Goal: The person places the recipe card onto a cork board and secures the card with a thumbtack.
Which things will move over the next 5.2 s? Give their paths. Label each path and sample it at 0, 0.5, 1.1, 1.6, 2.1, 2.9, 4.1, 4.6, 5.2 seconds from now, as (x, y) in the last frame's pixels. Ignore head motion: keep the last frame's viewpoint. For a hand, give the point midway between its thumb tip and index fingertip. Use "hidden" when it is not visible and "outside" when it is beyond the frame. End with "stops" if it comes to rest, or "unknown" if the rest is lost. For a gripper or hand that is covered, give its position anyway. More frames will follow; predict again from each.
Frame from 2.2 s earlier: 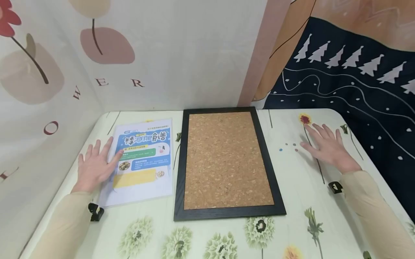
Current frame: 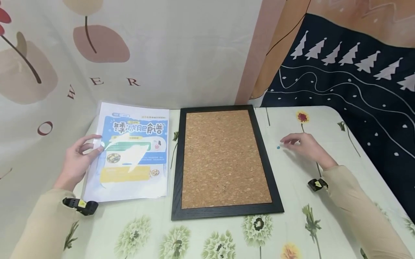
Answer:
laminated recipe card: (130, 151) (131, 143) (129, 132) (129, 121) (144, 119) (157, 118) (191, 127) (208, 134) (212, 142)
blue thumbtack: (278, 147) (278, 147) (277, 147) (276, 147) (275, 147) (277, 140) (274, 127) stops
left hand: (95, 141) (90, 130) (87, 119) (86, 108) (100, 104) (116, 100) (156, 111) (174, 121) (180, 133)
right hand: (279, 144) (275, 146) (273, 147) (271, 147) (272, 147) (274, 139) (270, 126) stops

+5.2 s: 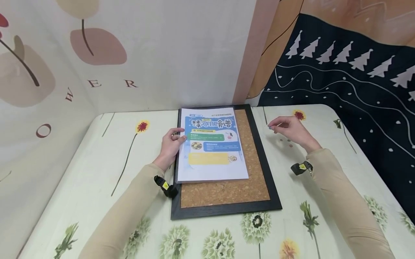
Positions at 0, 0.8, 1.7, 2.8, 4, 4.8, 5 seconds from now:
laminated recipe card: (210, 142) (219, 147) (220, 151) stops
blue thumbtack: (270, 127) (267, 128) (245, 118) (227, 118) (217, 117) (214, 117) (213, 116)
left hand: (179, 133) (185, 144) (187, 149) (188, 144) stops
right hand: (266, 126) (263, 126) (239, 118) (221, 119) (210, 116) stops

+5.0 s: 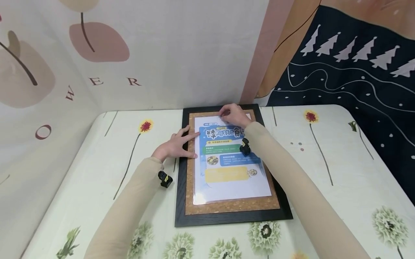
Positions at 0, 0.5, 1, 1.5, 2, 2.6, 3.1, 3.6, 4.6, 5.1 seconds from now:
right hand: (214, 117) (213, 117) (215, 116) (214, 115) (214, 116) (214, 117) (214, 117) (217, 118) (251, 127) (266, 130)

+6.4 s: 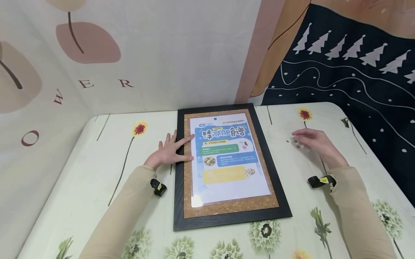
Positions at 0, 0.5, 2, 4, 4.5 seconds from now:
pink thumbtack: (298, 147) (298, 147) (298, 146) (273, 135) (268, 134)
right hand: (289, 136) (294, 140) (293, 143) (270, 137) (264, 136)

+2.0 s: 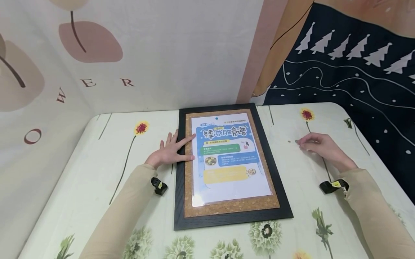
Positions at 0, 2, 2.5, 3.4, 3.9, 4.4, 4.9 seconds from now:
pink thumbtack: (300, 146) (275, 135) (270, 134) (255, 124) (242, 122) (234, 120) (227, 122)
right hand: (295, 144) (271, 137) (265, 136) (249, 127) (237, 123) (230, 121) (224, 123)

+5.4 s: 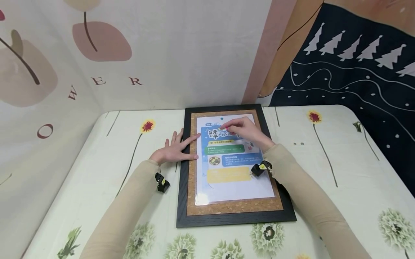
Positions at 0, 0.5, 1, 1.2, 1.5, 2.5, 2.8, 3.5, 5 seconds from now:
pink thumbtack: (222, 128) (216, 131) (210, 135) (208, 139) (205, 143) (199, 151) stops
right hand: (218, 128) (210, 132) (204, 136) (201, 140) (198, 143) (193, 150) stops

